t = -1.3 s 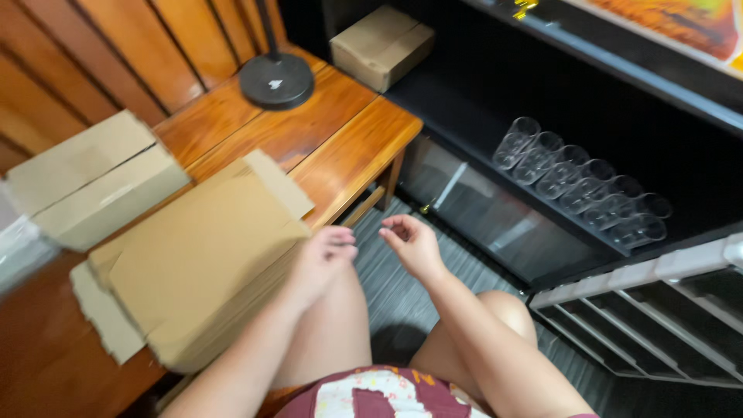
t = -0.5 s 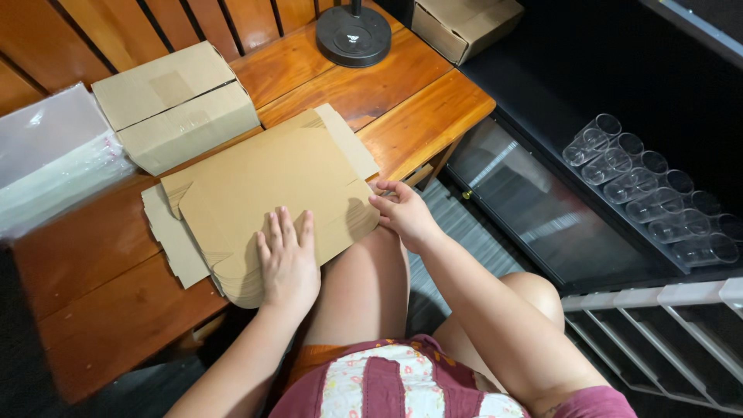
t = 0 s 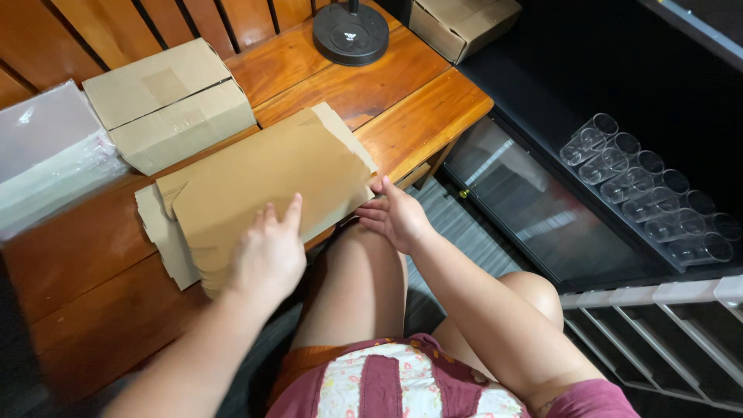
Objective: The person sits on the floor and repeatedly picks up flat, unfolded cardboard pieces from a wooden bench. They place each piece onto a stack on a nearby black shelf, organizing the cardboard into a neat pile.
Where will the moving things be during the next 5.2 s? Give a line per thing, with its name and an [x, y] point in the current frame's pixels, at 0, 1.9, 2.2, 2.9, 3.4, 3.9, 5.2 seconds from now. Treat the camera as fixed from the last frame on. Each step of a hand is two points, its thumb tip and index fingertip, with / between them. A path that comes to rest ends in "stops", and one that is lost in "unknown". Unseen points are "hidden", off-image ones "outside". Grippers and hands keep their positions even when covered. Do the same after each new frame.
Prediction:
stack of flat cardboard box blanks: [267, 192] [304, 91] [376, 105] [397, 139] [386, 141] [386, 134] [385, 193]
right hand: [383, 178]/[372, 189] [419, 179]/[422, 169] [469, 209]/[461, 190] [492, 164]/[496, 137] [472, 156]/[475, 137] [470, 147]/[477, 129] [484, 194]/[493, 184]

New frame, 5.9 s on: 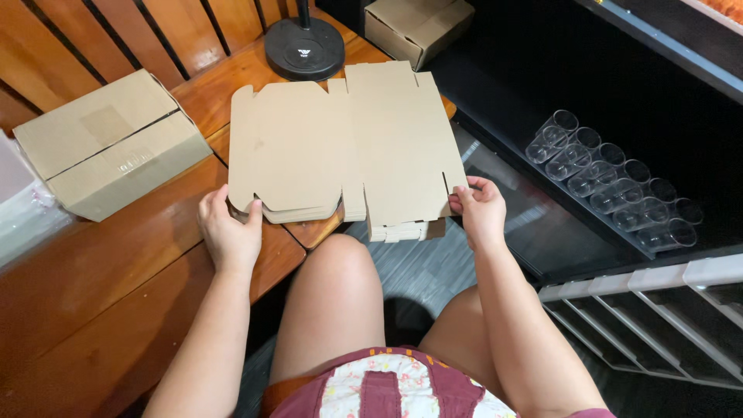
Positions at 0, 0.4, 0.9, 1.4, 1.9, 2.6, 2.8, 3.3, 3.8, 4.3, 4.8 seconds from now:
die-cut cardboard box blank: [346, 145] [345, 147] [344, 147] [348, 148] [353, 137] [416, 137] [412, 144] [409, 123] [394, 94] [388, 100] [459, 87]
left hand: [257, 205]/[226, 187] [252, 204]/[221, 186] [247, 195]/[222, 186] [247, 177]/[232, 171] [253, 146]/[277, 124] [379, 172]/[359, 163] [382, 161]/[365, 159] [387, 156]/[375, 137] [396, 148]/[371, 134] [302, 113]/[283, 99] [326, 131]/[312, 111]
right hand: [460, 186]/[466, 179] [457, 190]/[462, 181] [459, 191]/[463, 182] [459, 193]/[469, 184] [443, 200]/[468, 182] [444, 204]/[465, 183] [444, 205]/[464, 185] [455, 196]/[456, 190] [422, 192]/[430, 191] [456, 188]/[464, 185] [564, 181]/[583, 170]

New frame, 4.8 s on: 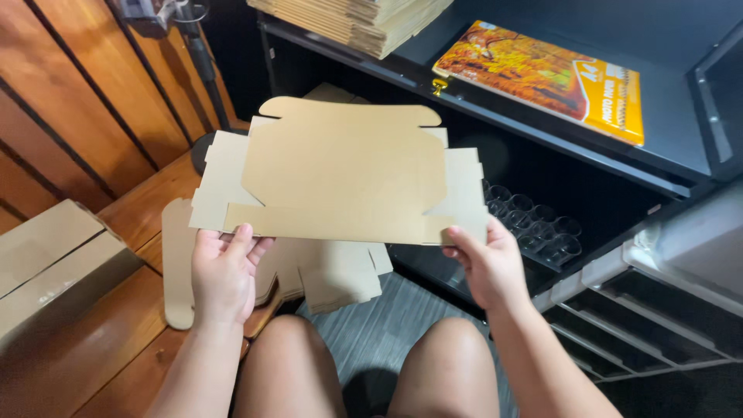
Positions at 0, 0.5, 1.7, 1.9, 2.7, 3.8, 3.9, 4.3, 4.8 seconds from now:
die-cut cardboard box blank: [342, 174] [502, 91] [546, 71] [548, 69] [546, 70] [552, 91] stops
left hand: [245, 225]/[231, 210] [389, 132]/[383, 127] [447, 67]/[446, 64] [453, 70]/[450, 61] [459, 69]/[461, 74] [358, 169]/[354, 147] [310, 193]/[304, 174] [215, 283]/[207, 274] [200, 307]/[179, 299]
right hand: [449, 226]/[461, 215] [622, 178]/[633, 162] [621, 122]/[640, 112] [618, 125]/[636, 116] [609, 128]/[617, 117] [610, 174]/[610, 167] [559, 198]/[554, 192] [416, 255]/[409, 251] [388, 274]/[388, 265]

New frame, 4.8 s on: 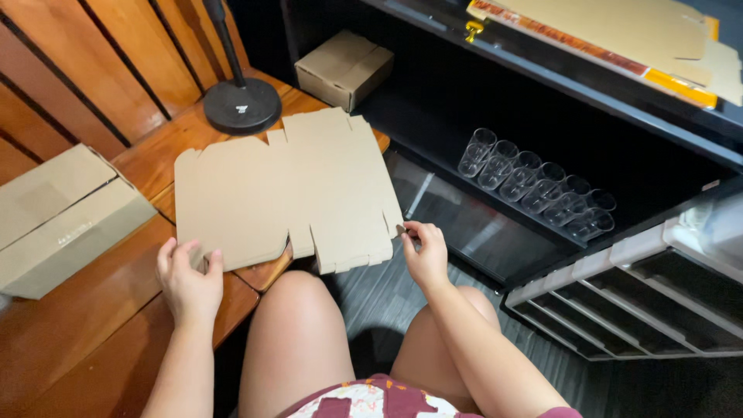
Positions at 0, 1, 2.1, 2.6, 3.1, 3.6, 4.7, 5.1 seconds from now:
die-cut cardboard box blank: [288, 195] [281, 192] [280, 193] [280, 193] [286, 193] [307, 183] [307, 188] [317, 183]
left hand: [216, 255]/[196, 246] [223, 256]/[174, 248] [208, 254]/[177, 242] [177, 239]/[156, 237] [190, 228]/[182, 227] [243, 250]/[235, 230] [306, 215]/[302, 222] [327, 207]/[317, 217]
right hand: [404, 235]/[404, 225] [396, 237]/[406, 216] [380, 232]/[401, 209] [380, 235]/[399, 205] [388, 233]/[407, 198] [406, 196]/[419, 166] [382, 244]/[371, 237] [375, 231]/[390, 220]

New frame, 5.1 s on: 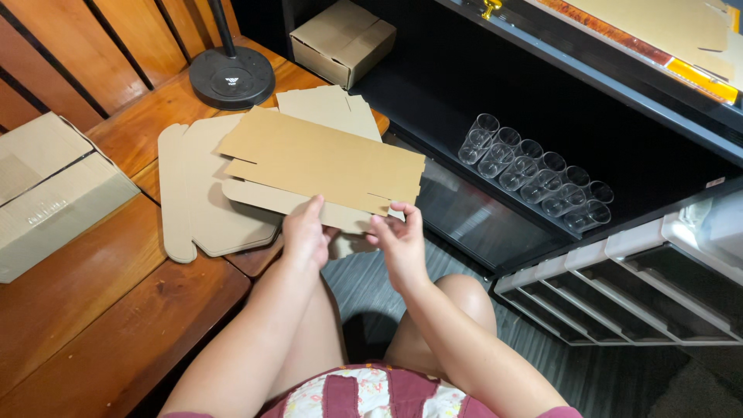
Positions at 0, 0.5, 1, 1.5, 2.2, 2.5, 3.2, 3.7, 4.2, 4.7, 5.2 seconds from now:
die-cut cardboard box blank: [322, 168] [329, 171] [334, 178] [349, 144] outside outside outside outside outside outside outside
left hand: [325, 191]/[313, 202] [271, 192]/[248, 186] [270, 217]/[256, 188] [261, 215]/[236, 173] [458, 60]/outside outside outside outside outside outside outside
right hand: [375, 219]/[391, 207] [373, 228]/[385, 206] [387, 231]/[395, 206] [411, 221]/[418, 186] [671, 142]/[701, 89] [719, 83]/outside [703, 48]/[728, 14] [695, 57]/[738, 25] [712, 66]/outside [718, 67]/outside [715, 67]/outside

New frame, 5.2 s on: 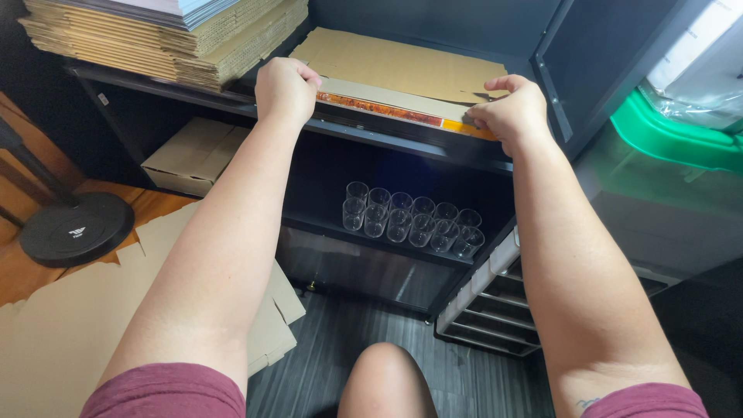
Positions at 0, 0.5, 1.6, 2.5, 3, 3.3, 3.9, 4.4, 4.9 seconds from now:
die-cut cardboard box blank: [398, 72] [399, 71] [366, 132] stops
die-cut cardboard box blank: [104, 313] [104, 313] [104, 313] [115, 340] [111, 343] [100, 350] [89, 352] [97, 349] [102, 345]
left hand: [309, 82]/[320, 86] [303, 82]/[321, 89] [145, 355]/[124, 344] outside outside outside outside outside outside
right hand: [472, 113]/[485, 87] [470, 113]/[487, 86] [349, 257]/[346, 244] [295, 316]/[300, 299] [296, 317]/[300, 299] [297, 318]/[301, 298] [296, 319]/[301, 299] [300, 314]/[306, 293] [309, 300]/[310, 292]

